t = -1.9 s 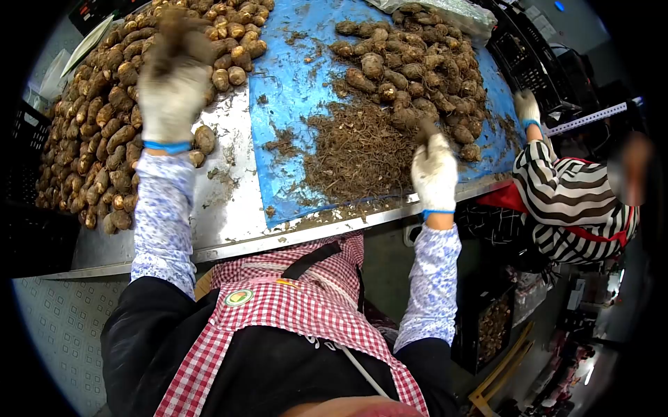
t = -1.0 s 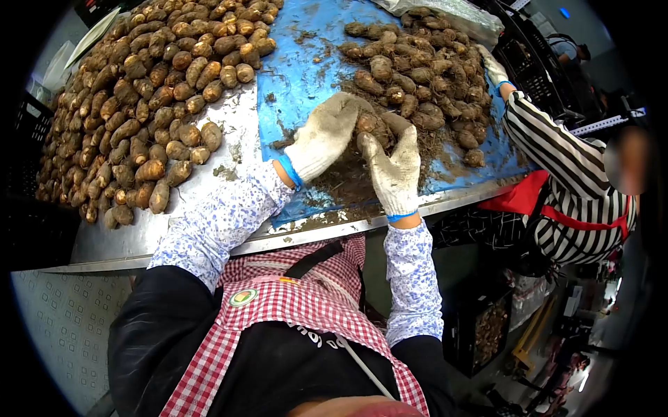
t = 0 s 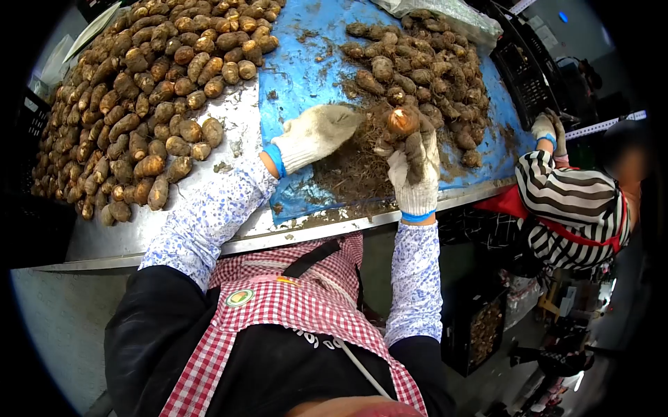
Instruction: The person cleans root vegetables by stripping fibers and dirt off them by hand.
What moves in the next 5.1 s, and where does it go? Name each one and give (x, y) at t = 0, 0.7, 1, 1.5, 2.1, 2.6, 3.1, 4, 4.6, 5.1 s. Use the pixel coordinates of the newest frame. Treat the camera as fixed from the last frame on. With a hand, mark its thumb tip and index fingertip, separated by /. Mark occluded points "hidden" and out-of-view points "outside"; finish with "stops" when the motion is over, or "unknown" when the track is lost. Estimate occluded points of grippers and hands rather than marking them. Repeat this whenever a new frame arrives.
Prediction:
round brown taro root: (401, 122) (364, 125) (362, 125) (372, 135) (360, 143) (377, 136) (365, 132) (370, 132) (371, 141) (356, 141)
left hand: (352, 126)/(357, 114) (364, 141)/(359, 107) (364, 142)/(359, 108) (366, 125)/(374, 116) (350, 115)/(357, 124) (368, 135)/(376, 123) (366, 136)/(371, 118) (374, 148)/(375, 107) (368, 154)/(380, 115) (360, 153)/(363, 119)
right hand: (414, 139)/(411, 113) (376, 134)/(384, 125) (397, 133)/(402, 125) (388, 146)/(387, 140) (357, 157)/(374, 129) (374, 150)/(394, 129) (368, 158)/(374, 161) (396, 137)/(397, 129) (373, 143)/(383, 133) (377, 145)/(375, 137)

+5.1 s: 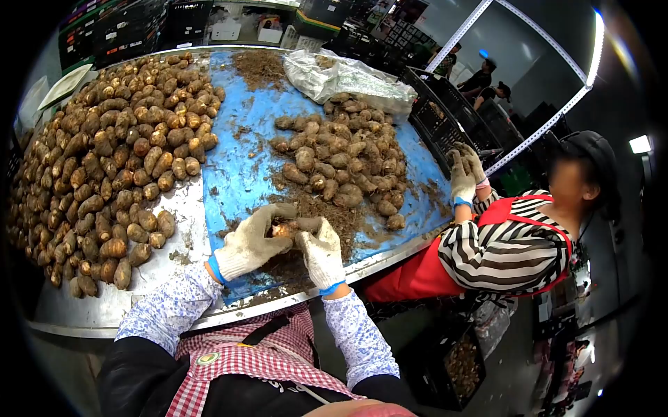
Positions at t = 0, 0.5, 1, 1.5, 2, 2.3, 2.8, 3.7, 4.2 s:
round brown taro root: (283, 229) (286, 236) (278, 211) (281, 220) (283, 226) (285, 223) (282, 221) (222, 175) (136, 236)
left hand: (286, 239)/(286, 212) (285, 239)/(291, 215) (269, 214)/(280, 199) (263, 210)/(285, 211) (274, 215)/(292, 218) (278, 214)/(290, 218) (270, 208)/(289, 218) (204, 161)/(225, 162) (274, 187)/(274, 175)
right hand: (300, 231)/(299, 224) (302, 227)/(302, 227) (300, 219)/(296, 218) (301, 218)/(303, 211) (304, 222)/(300, 210) (290, 233)/(297, 207) (294, 225)/(294, 207) (319, 212)/(322, 213) (321, 183)/(327, 172)

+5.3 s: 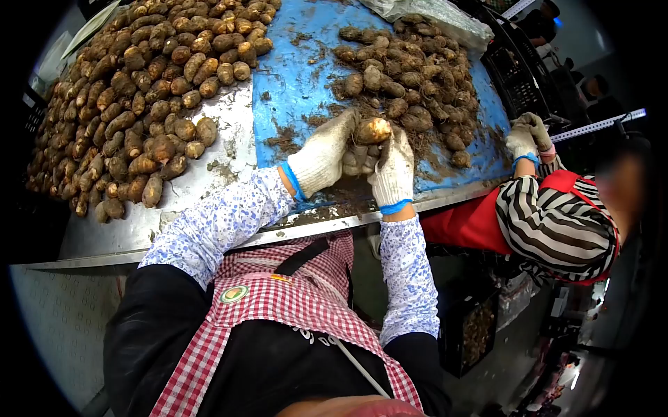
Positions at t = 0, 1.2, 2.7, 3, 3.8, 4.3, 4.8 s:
long taro root with pale tip: (372, 130) (369, 137) (367, 119) (375, 128) (363, 142) (355, 146) (341, 155)
left hand: (355, 113)/(370, 124) (342, 106)/(361, 131) (342, 108)/(354, 104) (359, 130)/(360, 104) (352, 124)/(357, 127) (350, 121)/(355, 124) (336, 118)/(338, 119)
right hand: (388, 130)/(386, 120) (368, 145)/(379, 119) (399, 130)/(396, 113) (398, 124)/(381, 128) (379, 147)/(381, 130) (366, 162)/(372, 133) (359, 149)/(364, 133)

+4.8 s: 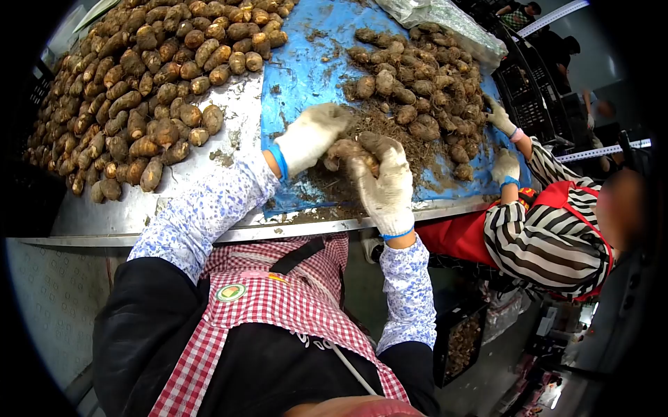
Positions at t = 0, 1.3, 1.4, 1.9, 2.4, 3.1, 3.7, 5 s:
long taro root with pale tip: (352, 156) (363, 146) (367, 129) (351, 145) (349, 146) (350, 144) hidden hidden
left hand: (347, 119)/(348, 120) (362, 138)/(368, 123) (358, 120)/(367, 111) (339, 121)/(343, 123) (331, 115)/(354, 134) (328, 118)/(350, 135) (231, 43)/(229, 27) (370, 126)/(372, 109)
right hand: (368, 152)/(374, 136) (380, 136)/(379, 140) (385, 139)/(381, 145) (343, 156)/(357, 142) (361, 156)/(374, 134) (387, 127)/(393, 122) (418, 110)/(421, 102) (383, 138)/(365, 145)

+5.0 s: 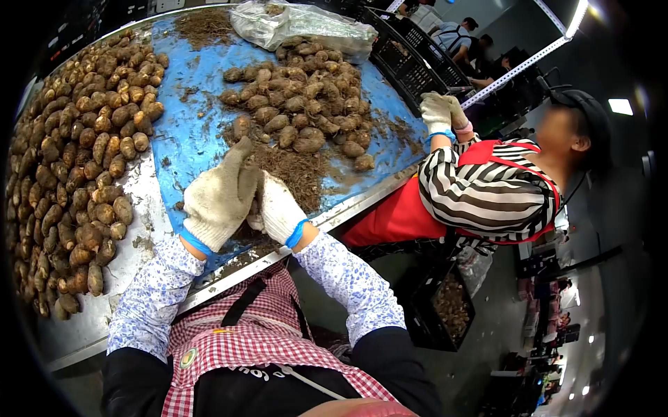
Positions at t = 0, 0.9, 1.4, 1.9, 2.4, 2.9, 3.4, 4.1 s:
hairy taro root with pinkish tip: hidden (240, 173) (237, 172) (237, 173) (241, 174) (236, 199) (210, 174) (215, 180)
left hand: (242, 169)/(239, 152) (213, 166)/(224, 156) (216, 163)/(230, 152) (218, 170)/(238, 159) (235, 183)/(240, 161) (211, 166)/(231, 161) (190, 155)/(211, 150) (196, 162)/(221, 148)
right hand: (259, 174)/(247, 186) (259, 175)/(249, 169) (258, 183)/(262, 171) (263, 184)/(275, 188) (243, 196)/(257, 199) (229, 157)/(246, 163) (248, 160)/(245, 155) (244, 185)/(241, 181)

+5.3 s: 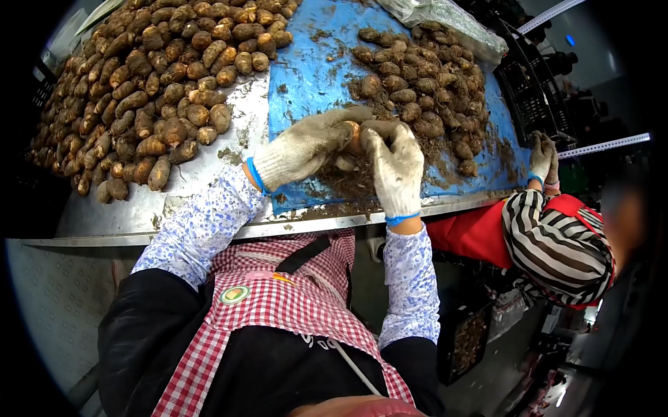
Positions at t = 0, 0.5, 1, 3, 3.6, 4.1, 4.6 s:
tapered brown taro root: (369, 85) (369, 85) (369, 85) hidden (380, 128) (369, 131) (355, 123)
left hand: (348, 120)/(366, 119) (353, 134)/(367, 139) (348, 116)/(354, 118) (369, 119)/(365, 106) (372, 103)/(374, 103) (360, 106)/(374, 127) (348, 98)/(377, 129)
right hand: (372, 131)/(376, 131) (357, 149)/(369, 124) (462, 71)/(460, 58) (378, 120)/(378, 127) (367, 141)/(359, 137) (382, 146)/(391, 128) (387, 144)/(395, 124)

